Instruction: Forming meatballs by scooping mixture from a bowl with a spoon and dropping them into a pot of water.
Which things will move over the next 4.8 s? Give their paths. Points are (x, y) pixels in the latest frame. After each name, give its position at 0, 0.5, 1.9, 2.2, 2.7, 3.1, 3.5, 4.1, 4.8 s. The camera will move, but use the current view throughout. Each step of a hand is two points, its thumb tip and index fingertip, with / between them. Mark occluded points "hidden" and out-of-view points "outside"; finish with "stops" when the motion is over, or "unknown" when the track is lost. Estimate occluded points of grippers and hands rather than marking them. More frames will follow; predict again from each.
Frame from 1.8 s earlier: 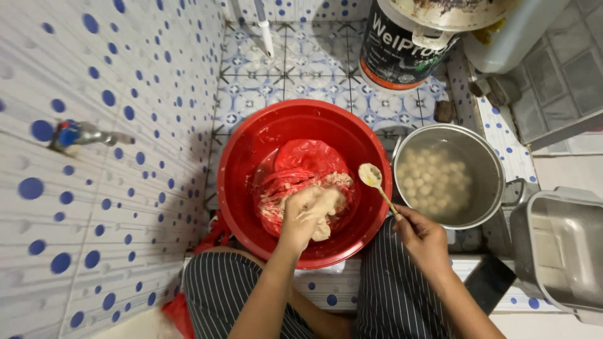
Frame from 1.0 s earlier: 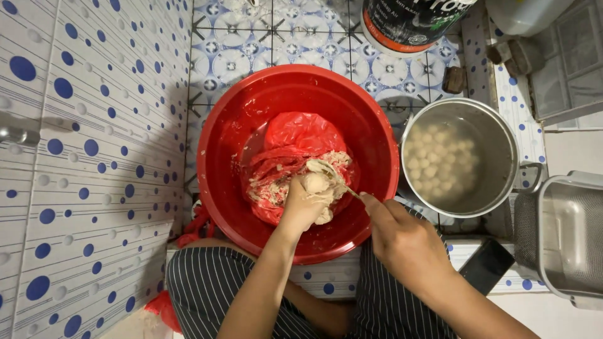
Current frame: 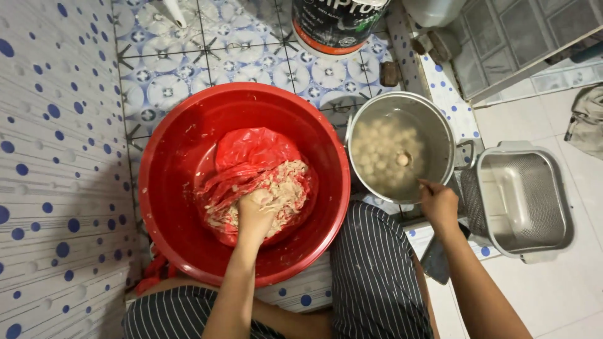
gold spoon: (410, 167) (379, 169) (312, 204) (314, 197) stops
handful of beige meat mixture: (265, 200) (264, 207) (251, 207) (244, 208) (253, 208) (256, 208) (249, 215) (256, 213) (257, 211)
left hand: (280, 202)/(273, 206) (279, 196)/(265, 198) (261, 191)/(251, 193) (261, 194)/(255, 190) (267, 199)/(260, 204) (273, 205)/(265, 196) (264, 208)/(257, 210) (273, 205)/(265, 202) (280, 209)/(267, 201)
right hand: (422, 189)/(419, 184) (401, 199)/(397, 195) (333, 228)/(327, 220) (333, 222)/(327, 214) stops

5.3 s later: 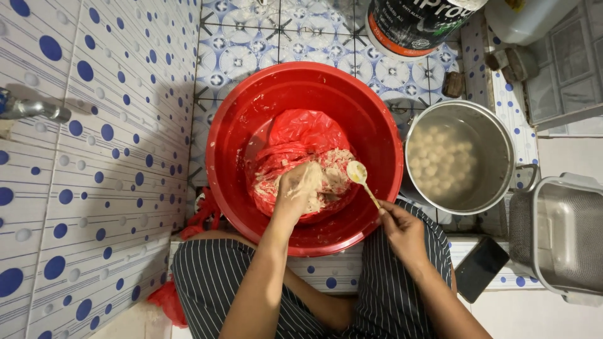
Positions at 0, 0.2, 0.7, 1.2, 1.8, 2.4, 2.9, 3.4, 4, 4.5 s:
gold spoon: (364, 183) (363, 175) (330, 173) (322, 187) (430, 167) (478, 139) (373, 187) (353, 234) (473, 264) (583, 308)
handful of beige meat mixture: (305, 180) (314, 182) (314, 187) (309, 187) (306, 182) (302, 182) (304, 180) (334, 217) (302, 230) (337, 222)
beige meatball: hidden (309, 174) (307, 178) (309, 179) (422, 153) hidden hidden hidden hidden hidden
left hand: (328, 177)/(324, 172) (335, 183)/(326, 170) (332, 187)/(324, 185) (320, 189)/(319, 186) (318, 182)/(315, 184) (318, 184)/(310, 189) (312, 164)/(306, 164) (353, 217)/(354, 204) (327, 215)/(302, 229) (364, 213)/(363, 196)
right hand: (381, 212)/(376, 203) (386, 208)/(379, 196) (366, 201)/(354, 191) (350, 210)/(340, 202) (445, 196)/(440, 187) (479, 162)/(477, 156) (399, 216)/(395, 215) (380, 258)/(365, 249) (500, 323)/(488, 301) outside

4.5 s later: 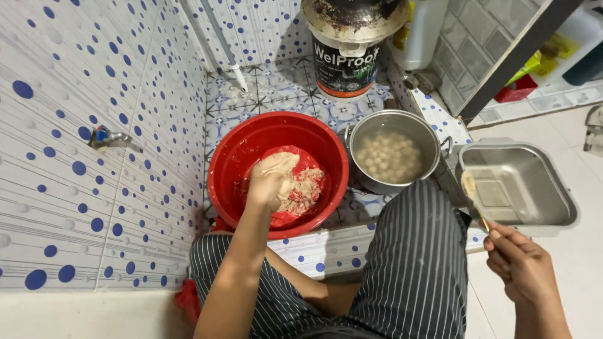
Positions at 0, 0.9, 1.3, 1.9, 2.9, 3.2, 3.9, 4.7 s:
gold spoon: (474, 198) (493, 169) (459, 128) (422, 138) (412, 137) (379, 155) (321, 168) (390, 162)
handful of beige meat mixture: (279, 170) (314, 129) (268, 138) (259, 127) (296, 138) (315, 166) (309, 185) (300, 204)
beige meatball: hidden hidden hidden hidden hidden hidden (299, 166) (380, 154)
left hand: (290, 158)/(292, 154) (323, 115)/(328, 104) (263, 116)/(268, 117) (274, 110)/(257, 109) (303, 114)/(301, 122) (333, 161)/(324, 146) (328, 180)/(315, 168) (308, 198)/(308, 190)
right hand: (496, 233)/(486, 223) (514, 199)/(505, 191) (490, 160)/(479, 150) (448, 161)/(441, 153) (443, 168)/(434, 157) (419, 190)/(408, 177) (357, 191)/(347, 184) (405, 174)/(401, 172)

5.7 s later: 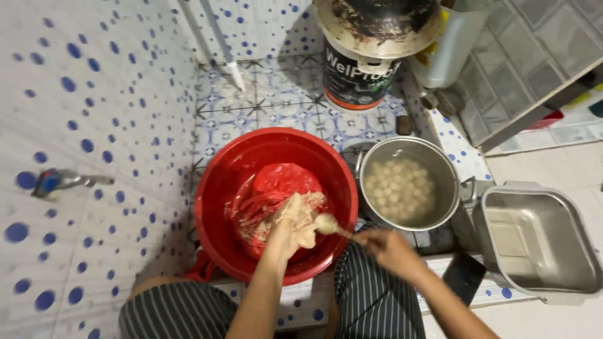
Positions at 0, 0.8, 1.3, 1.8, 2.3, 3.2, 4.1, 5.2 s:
gold spoon: (336, 229) (320, 229) (319, 211) (318, 210) (318, 211) (319, 211) (319, 212) (301, 215)
handful of beige meat mixture: (299, 220) (259, 229) (261, 225) (265, 231) (268, 230) (271, 228) (271, 230) (281, 231)
left hand: (303, 195)/(305, 205) (270, 221)/(261, 217) (262, 213)/(275, 217) (284, 224)/(276, 225) (284, 223)/(281, 218) (289, 228)/(278, 212) (289, 231)/(282, 214) (295, 235)/(284, 217)
right hand: (371, 245)/(362, 238) (346, 249)/(340, 243) (336, 234)/(331, 226) (335, 235)/(330, 227) (335, 236)/(330, 228) (336, 235)/(331, 227) (337, 236)/(331, 228) (334, 241)/(323, 231)

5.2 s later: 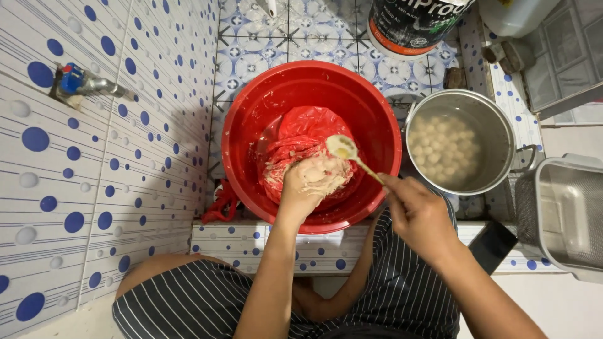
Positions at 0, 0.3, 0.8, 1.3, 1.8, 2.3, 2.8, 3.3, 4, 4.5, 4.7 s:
gold spoon: (355, 158) (333, 165) (332, 183) (389, 162) (461, 159) (400, 160) (351, 196) (351, 195) (359, 198) (353, 203) (360, 203)
handful of beige meat mixture: (321, 175) (319, 182) (316, 184) (307, 179) (308, 180) (315, 176) (320, 178) (325, 179) (320, 178) (328, 197) (321, 191)
beige meatball: (314, 172) (311, 174) (313, 176) (380, 152) hidden hidden hidden hidden hidden hidden hidden
left hand: (336, 181)/(326, 160) (336, 181)/(327, 175) (324, 185)/(322, 176) (322, 184)/(320, 177) (317, 189)/(319, 180) (331, 177)/(322, 176) (324, 188)/(319, 157) (334, 185)/(327, 158) (330, 175)/(330, 163) (330, 164)/(330, 185) (316, 159)/(322, 172)
right hand: (389, 190)/(379, 178) (373, 190)/(364, 182) (362, 204)/(349, 197) (416, 189)/(408, 183) (474, 182)/(468, 174) (425, 192)/(419, 185) (381, 234)/(369, 214) (383, 231)/(370, 215) (386, 242)/(377, 222) (393, 245)/(383, 222) (382, 243)/(374, 226)

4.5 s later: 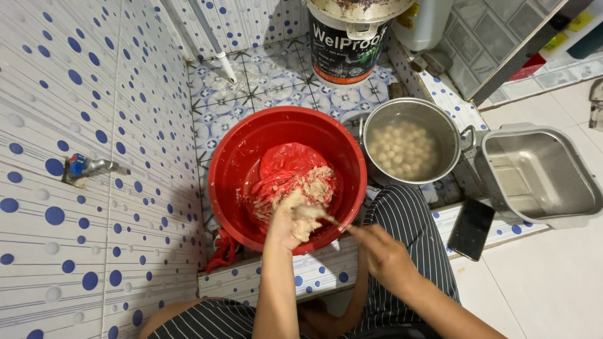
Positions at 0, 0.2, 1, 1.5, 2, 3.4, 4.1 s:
gold spoon: (322, 216) (332, 215) (319, 224) (309, 227) (305, 229) (348, 183) (342, 187)
handful of beige meat mixture: (301, 217) (295, 213) (294, 214) (290, 212) (288, 206) (279, 205) (293, 203)
left hand: (295, 189)/(300, 206) (284, 188)/(291, 196) (281, 204)/(290, 195) (275, 194)/(285, 195) (275, 203)/(287, 188) (296, 198)/(287, 202) (308, 197)/(299, 194)
right hand: (367, 242)/(351, 224) (361, 245)/(351, 232) (345, 254)/(334, 237) (340, 261)/(323, 238) (357, 255)/(336, 232) (369, 208)/(362, 200) (363, 209)/(357, 201)

